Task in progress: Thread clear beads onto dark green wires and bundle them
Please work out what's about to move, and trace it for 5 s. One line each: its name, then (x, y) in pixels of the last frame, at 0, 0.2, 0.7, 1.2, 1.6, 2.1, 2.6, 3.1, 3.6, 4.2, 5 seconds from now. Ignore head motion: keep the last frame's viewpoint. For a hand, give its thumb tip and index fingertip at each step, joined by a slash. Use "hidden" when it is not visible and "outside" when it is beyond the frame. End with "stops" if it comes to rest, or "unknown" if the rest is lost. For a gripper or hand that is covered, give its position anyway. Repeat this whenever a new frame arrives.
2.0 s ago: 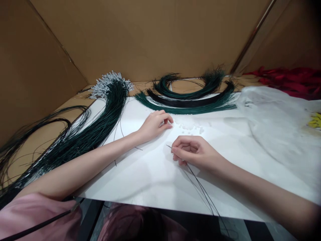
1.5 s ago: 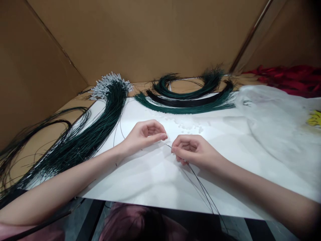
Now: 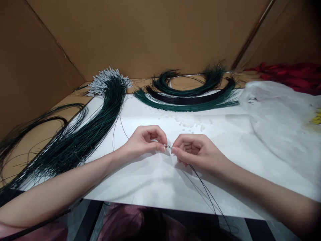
left hand: (168, 150)/(164, 144) (168, 150)/(164, 145) (169, 151)/(165, 146) (171, 152)/(166, 149) (171, 153)/(165, 149) (171, 153)/(165, 148) (171, 154)/(167, 148) (170, 150)/(166, 146) (170, 152)/(169, 145) (171, 152)/(169, 145) (169, 145)/(170, 139)
right hand: (172, 155)/(174, 156) (172, 155)/(175, 156) (172, 155)/(176, 157) (174, 157)/(177, 158) (174, 155)/(177, 158) (175, 156)/(177, 159) (175, 154)/(177, 158) (175, 154)/(178, 158) (174, 156)/(177, 159) (173, 156)/(176, 160) (172, 146)/(173, 146)

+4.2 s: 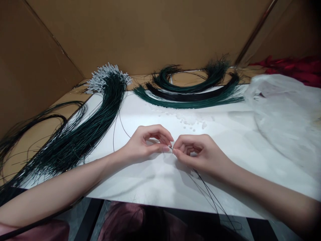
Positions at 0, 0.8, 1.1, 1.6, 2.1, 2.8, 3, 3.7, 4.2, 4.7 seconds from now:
small clear bead: (171, 148) (170, 141) hidden hidden hidden hidden hidden hidden hidden hidden
left hand: (172, 151)/(170, 143) (170, 143)/(171, 137) (170, 142)/(171, 135) (168, 130)/(168, 126) (160, 115)/(160, 116) (167, 146)/(165, 137) (167, 148)/(165, 138) (168, 151)/(168, 140) (167, 147)/(167, 139) (168, 150)/(169, 141)
right hand: (174, 154)/(177, 159) (173, 144)/(174, 144) (174, 139)/(178, 147) (173, 145)/(178, 152) (175, 147)/(178, 152) (174, 150)/(178, 153) (172, 154)/(177, 155) (173, 154)/(177, 157) (173, 155)/(176, 158) (175, 157)/(178, 158)

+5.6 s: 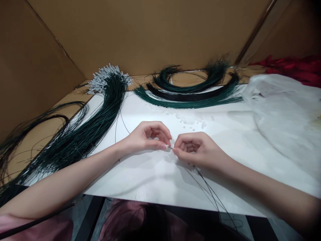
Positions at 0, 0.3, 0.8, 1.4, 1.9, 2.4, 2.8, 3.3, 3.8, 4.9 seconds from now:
left hand: (169, 150)/(169, 140) (170, 151)/(170, 143) (171, 151)/(172, 143) (172, 149)/(172, 141) (171, 149)/(173, 138) (171, 149)/(173, 138) (171, 149)/(173, 138) (171, 148)/(173, 138) (168, 139)/(171, 134) (170, 142)/(172, 134)
right hand: (175, 155)/(179, 158) (175, 154)/(178, 158) (176, 152)/(179, 158) (177, 151)/(179, 157) (176, 151)/(179, 157) (176, 151)/(180, 158) (177, 151)/(180, 158) (177, 150)/(180, 157) (172, 146)/(176, 147) (172, 146)/(176, 152)

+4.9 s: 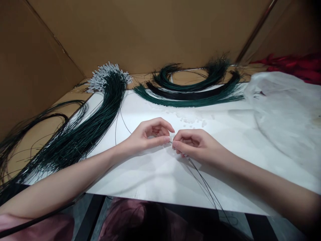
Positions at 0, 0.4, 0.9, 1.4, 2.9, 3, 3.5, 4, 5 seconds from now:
small clear bead: hidden hidden hidden (168, 112) (168, 144) (169, 144) (169, 144) (169, 146) (170, 147)
left hand: (171, 141)/(173, 133) (171, 142)/(172, 133) (165, 123)/(166, 120) (166, 113)/(167, 113) (169, 147)/(168, 135) (170, 148)/(169, 137) (170, 147)/(166, 141) (170, 150)/(166, 142) (172, 152)/(169, 142)
right hand: (172, 145)/(176, 151) (173, 146)/(177, 150) (173, 147)/(175, 148) (174, 147)/(176, 148) (173, 149)/(174, 151) (173, 149)/(174, 151) (172, 149)/(174, 151) (172, 149)/(174, 152) (175, 152)/(175, 155)

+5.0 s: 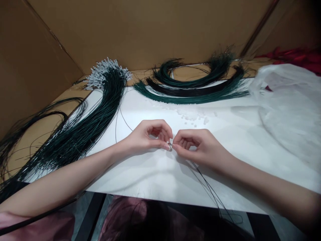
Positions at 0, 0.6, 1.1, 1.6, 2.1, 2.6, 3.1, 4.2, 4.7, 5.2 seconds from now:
left hand: (172, 150)/(170, 140) (174, 153)/(172, 140) (174, 152)/(172, 139) (174, 151)/(173, 137) (175, 151)/(173, 137) (174, 146)/(171, 130) (174, 147)/(173, 128) (170, 139)/(170, 124) stops
right hand: (176, 150)/(176, 153) (176, 151)/(176, 154) (176, 150)/(177, 155) (176, 150)/(176, 154) (175, 148)/(175, 153) (172, 142)/(176, 140) (172, 142)/(171, 140) (176, 137)/(175, 142) (179, 148)/(172, 140) (180, 151)/(172, 140)

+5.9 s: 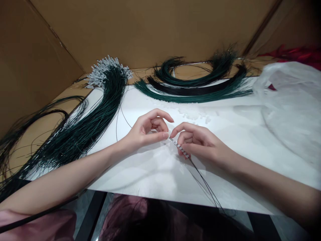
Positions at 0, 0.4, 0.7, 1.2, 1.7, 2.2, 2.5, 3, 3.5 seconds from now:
small clear bead: hidden hidden hidden (184, 115) (172, 135) (171, 139) (171, 142) stops
left hand: (170, 136)/(171, 123) (173, 137)/(175, 124) (174, 115)/(175, 113) (182, 115)/(183, 116) (172, 135)/(170, 134) (171, 141)/(171, 131) (172, 145)/(172, 132) stops
right hand: (181, 148)/(174, 139) (174, 143)/(177, 148) (174, 145)/(177, 149) (178, 151)/(179, 151) (175, 143)/(176, 144) (174, 146)/(178, 147) (174, 148)/(178, 149) (174, 149)/(177, 150) (175, 151)/(177, 151)

